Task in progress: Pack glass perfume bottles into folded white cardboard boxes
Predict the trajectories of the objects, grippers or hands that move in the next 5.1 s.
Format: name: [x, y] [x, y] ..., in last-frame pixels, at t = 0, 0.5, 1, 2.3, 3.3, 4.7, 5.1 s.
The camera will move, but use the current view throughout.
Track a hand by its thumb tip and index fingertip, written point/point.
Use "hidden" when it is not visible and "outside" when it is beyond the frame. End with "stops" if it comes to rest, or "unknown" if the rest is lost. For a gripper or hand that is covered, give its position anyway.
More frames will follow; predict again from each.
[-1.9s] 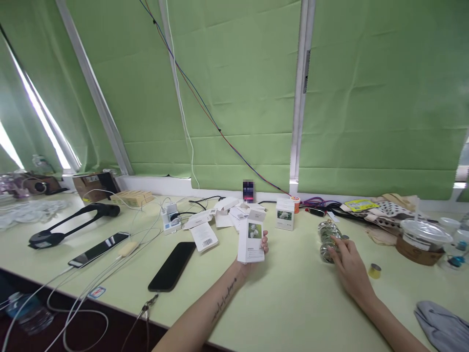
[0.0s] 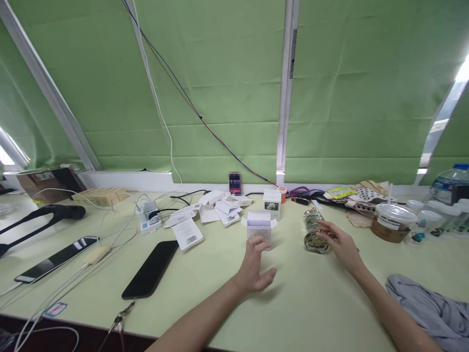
round glass perfume bottle: [316, 243] [316, 243] [316, 243] [317, 245] [313, 244] [322, 257] [323, 257]
round glass perfume bottle: [314, 233] [314, 233] [314, 233] [301, 235] [306, 234] [313, 228] [314, 229]
left hand: [274, 271]/[273, 248] [290, 291]/[301, 282] [308, 258]/[309, 235] [300, 241]/[299, 231] [309, 237]/[304, 227] [316, 237]/[310, 220] [313, 228]/[301, 218]
right hand: [319, 232]/[316, 223] [342, 224]/[337, 222] [326, 228]/[325, 228] [323, 237]/[320, 233] [322, 238]/[318, 237] [332, 256]/[326, 251] [355, 246]/[354, 240]

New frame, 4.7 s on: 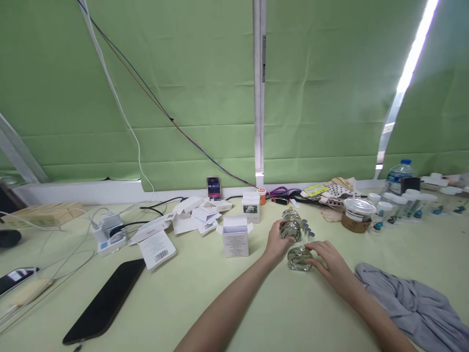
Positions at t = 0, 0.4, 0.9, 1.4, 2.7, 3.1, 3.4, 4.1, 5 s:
round glass perfume bottle: [299, 259] [300, 259] [300, 260] [280, 268] [265, 264] [266, 266] [269, 272] stops
small silver spray pump: hidden hidden hidden [308, 242] [295, 259] [279, 255] [272, 250] [271, 253] [271, 254]
left hand: [293, 239]/[287, 222] [290, 231]/[279, 221] [308, 270]/[301, 255] [278, 279]/[277, 266] [266, 272]/[264, 257] [267, 268]/[265, 255] [270, 268]/[268, 258] stops
right hand: [307, 258]/[303, 252] [329, 243]/[328, 237] [321, 239]/[317, 232] [305, 244]/[307, 243] [295, 259]/[293, 258] [280, 251]/[279, 252] [276, 244]/[273, 245] [274, 247]/[272, 249] [272, 251]/[271, 250]

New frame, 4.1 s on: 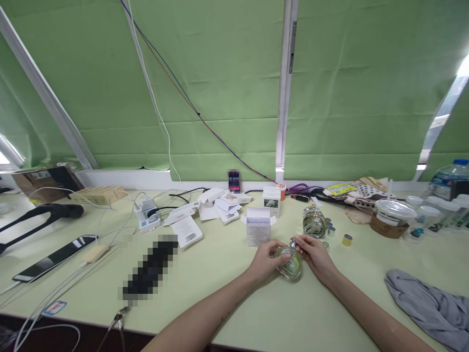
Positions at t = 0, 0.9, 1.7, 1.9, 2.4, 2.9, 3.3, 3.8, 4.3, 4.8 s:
left hand: [293, 257]/[289, 250] [293, 260]/[289, 250] [292, 269]/[289, 256] stops
right hand: [296, 238]/[294, 240] [295, 242]/[293, 241] [292, 248]/[292, 251] [290, 250]/[293, 252] [296, 247]/[289, 247] [292, 249]/[294, 250] [296, 246]/[287, 247] [293, 247]/[291, 247] [290, 248]/[294, 251] [294, 246]/[289, 249]

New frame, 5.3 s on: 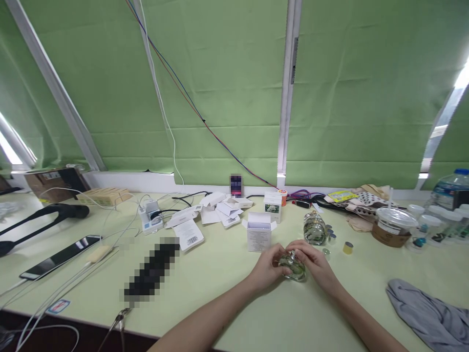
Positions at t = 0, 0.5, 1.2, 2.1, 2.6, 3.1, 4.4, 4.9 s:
round glass perfume bottle: [294, 268] [294, 269] [292, 267] [293, 265] [292, 265] [292, 266] [261, 238] [262, 238]
shiny silver bottle cap: [326, 252] [326, 252] [323, 248] [293, 248] [293, 254] [292, 257] hidden hidden
left hand: [293, 275]/[287, 261] [293, 275]/[287, 260] [293, 273]/[288, 259] [294, 273]/[291, 259] [298, 272]/[291, 258] [255, 241]/[245, 224] [257, 248]/[259, 232] [260, 252]/[259, 233]
right hand: [297, 251]/[288, 252] [297, 250]/[290, 249] [315, 242]/[312, 240] [299, 249]/[292, 241] [295, 265]/[288, 246] [298, 261]/[287, 248] [272, 239]/[264, 231] [269, 239]/[264, 233]

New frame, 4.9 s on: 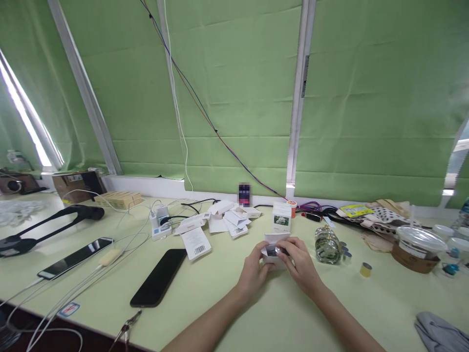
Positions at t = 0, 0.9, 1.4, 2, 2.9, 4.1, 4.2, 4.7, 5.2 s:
white cardboard perfume box: [273, 254] [277, 254] [279, 258] stops
left hand: [270, 266]/[269, 246] [272, 260]/[261, 239] [275, 261]/[271, 247] [271, 257]/[272, 249] [272, 259]/[267, 248] [271, 258]/[276, 244] [271, 258]/[275, 245] [269, 256]/[271, 239] [268, 255]/[266, 247]
right hand: [280, 253]/[276, 247] [289, 246]/[287, 233] [291, 242]/[283, 240] [291, 244]/[283, 241] [287, 245]/[279, 243] [292, 249]/[280, 244] [292, 250]/[280, 244] [294, 247]/[289, 237] [292, 244]/[293, 252]

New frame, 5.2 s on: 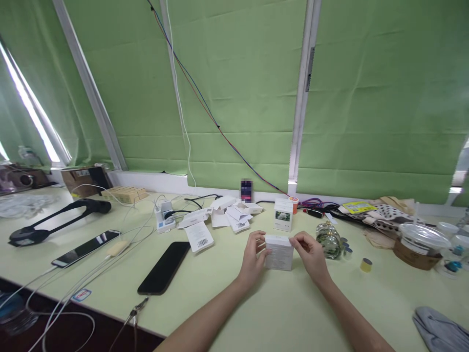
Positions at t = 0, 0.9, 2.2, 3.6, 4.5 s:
left hand: [268, 249]/[266, 241] [269, 246]/[268, 241] [265, 250]/[276, 247] [277, 269]/[279, 250] [276, 263]/[279, 237]
right hand: [292, 238]/[293, 245] [293, 236]/[295, 245] [284, 240]/[276, 235] [282, 261]/[275, 241] [291, 244]/[286, 236]

